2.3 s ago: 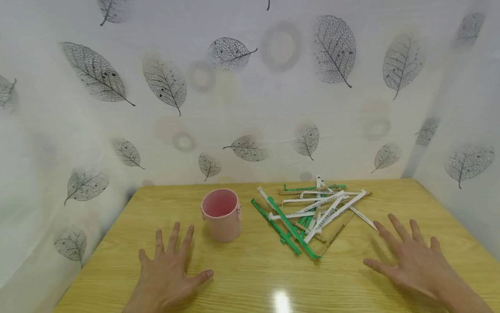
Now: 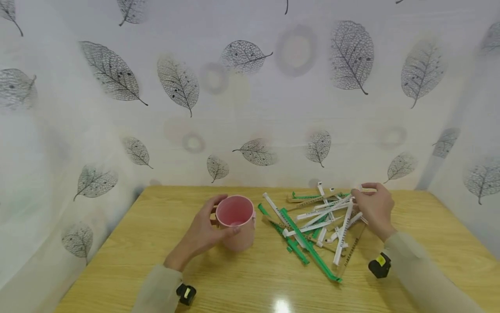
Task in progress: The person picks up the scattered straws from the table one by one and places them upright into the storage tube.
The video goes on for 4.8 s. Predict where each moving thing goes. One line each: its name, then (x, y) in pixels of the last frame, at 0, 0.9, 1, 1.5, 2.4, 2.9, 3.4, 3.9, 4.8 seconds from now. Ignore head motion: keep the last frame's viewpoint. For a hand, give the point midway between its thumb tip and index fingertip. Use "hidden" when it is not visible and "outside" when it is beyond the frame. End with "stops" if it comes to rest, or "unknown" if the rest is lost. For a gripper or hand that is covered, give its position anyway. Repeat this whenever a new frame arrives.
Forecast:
white wrapped straw: (328, 213) (301, 170) (291, 165) (258, 179) (252, 203) (250, 199) (228, 205) stops
green wrapped straw: (308, 245) (308, 245) (308, 245) (308, 245) (308, 245) (308, 245) (308, 245) (312, 241) (296, 199)
right hand: (359, 187) (317, 140) (305, 136) (266, 150) (252, 182) (257, 180) (283, 213) (282, 214) (283, 171)

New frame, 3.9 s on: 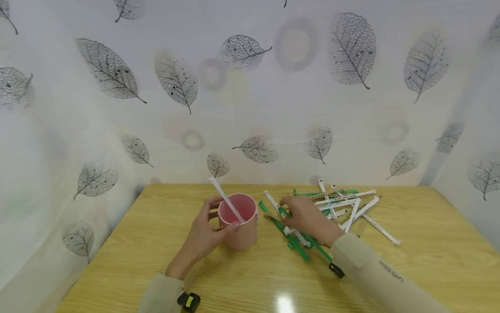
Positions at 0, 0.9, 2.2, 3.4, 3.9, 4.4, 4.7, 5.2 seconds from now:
green wrapped straw: (312, 241) (295, 198) (252, 190) (251, 197) (232, 200) stops
white wrapped straw: (308, 227) (308, 227) (308, 227) hidden hidden (295, 229) (298, 227) (302, 211)
right hand: (282, 212) (283, 168) (246, 166) (252, 177) (283, 224) (290, 229) (288, 227) (287, 210)

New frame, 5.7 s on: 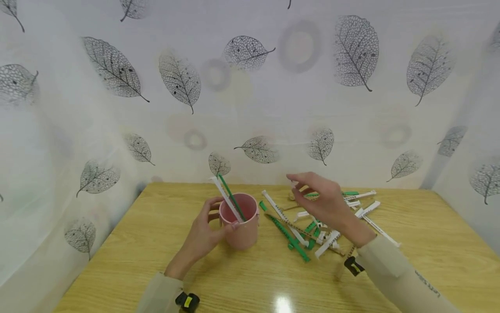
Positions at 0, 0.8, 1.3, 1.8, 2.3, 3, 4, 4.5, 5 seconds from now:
white wrapped straw: (308, 208) (286, 190) (261, 170) (251, 184) (250, 197) (232, 196) stops
brown wrapped straw: (305, 234) (305, 234) (305, 234) (305, 234) (305, 234) (305, 234) (299, 229) (304, 225) (292, 200)
right hand: (291, 186) (280, 161) (262, 141) (249, 158) (248, 177) (258, 178) (274, 213) (278, 199) (284, 173)

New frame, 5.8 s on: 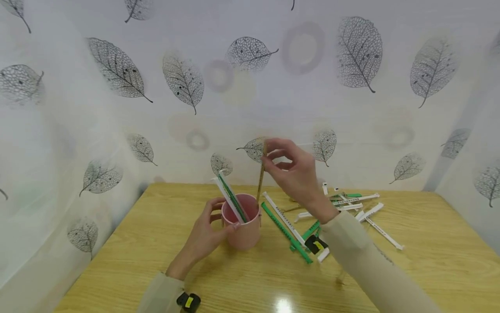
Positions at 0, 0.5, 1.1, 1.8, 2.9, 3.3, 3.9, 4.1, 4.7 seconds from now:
brown wrapped straw: (261, 177) (254, 192) (236, 191) stops
white wrapped straw: (349, 226) (349, 226) (349, 226) (344, 232) (329, 224) (327, 219) (294, 183) (283, 174) (254, 178)
right hand: (263, 154) (250, 177) (259, 186) (323, 255) (313, 224) (313, 195) (291, 160) (284, 151) (255, 153)

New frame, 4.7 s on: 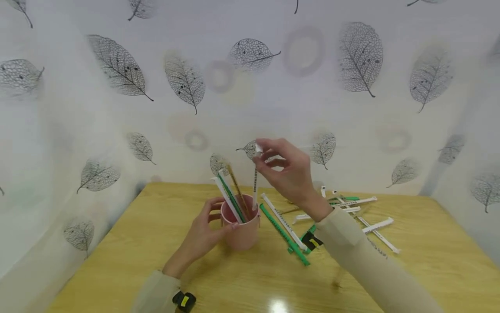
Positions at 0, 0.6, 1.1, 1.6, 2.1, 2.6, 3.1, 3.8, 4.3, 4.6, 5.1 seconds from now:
white wrapped straw: (255, 178) (254, 199) (249, 194) (241, 192) stops
white wrapped straw: (330, 212) (330, 212) (330, 212) (328, 214) (328, 214) (307, 199) (284, 174) (255, 184) (253, 197) (254, 192) (244, 191)
right hand: (257, 153) (252, 182) (262, 183) (299, 214) (298, 212) (292, 183) (283, 152) (254, 162) (251, 182) (261, 179) (312, 220)

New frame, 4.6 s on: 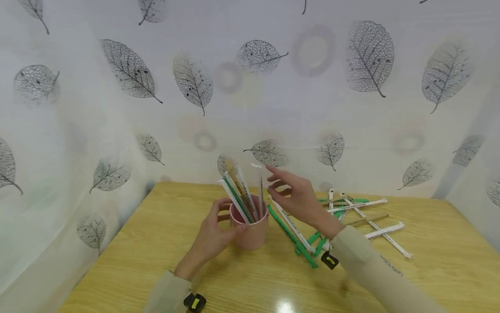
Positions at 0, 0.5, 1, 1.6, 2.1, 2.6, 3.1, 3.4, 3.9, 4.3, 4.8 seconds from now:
brown wrapped straw: (359, 222) (359, 222) (359, 222) (356, 221) (341, 203) (319, 177) (282, 171) (269, 177) (268, 190) (267, 195) (259, 191)
right hand: (268, 181) (320, 222) (333, 229) (327, 219) (327, 192) (321, 164) (293, 145) (277, 156) (269, 173) (266, 180) (271, 180)

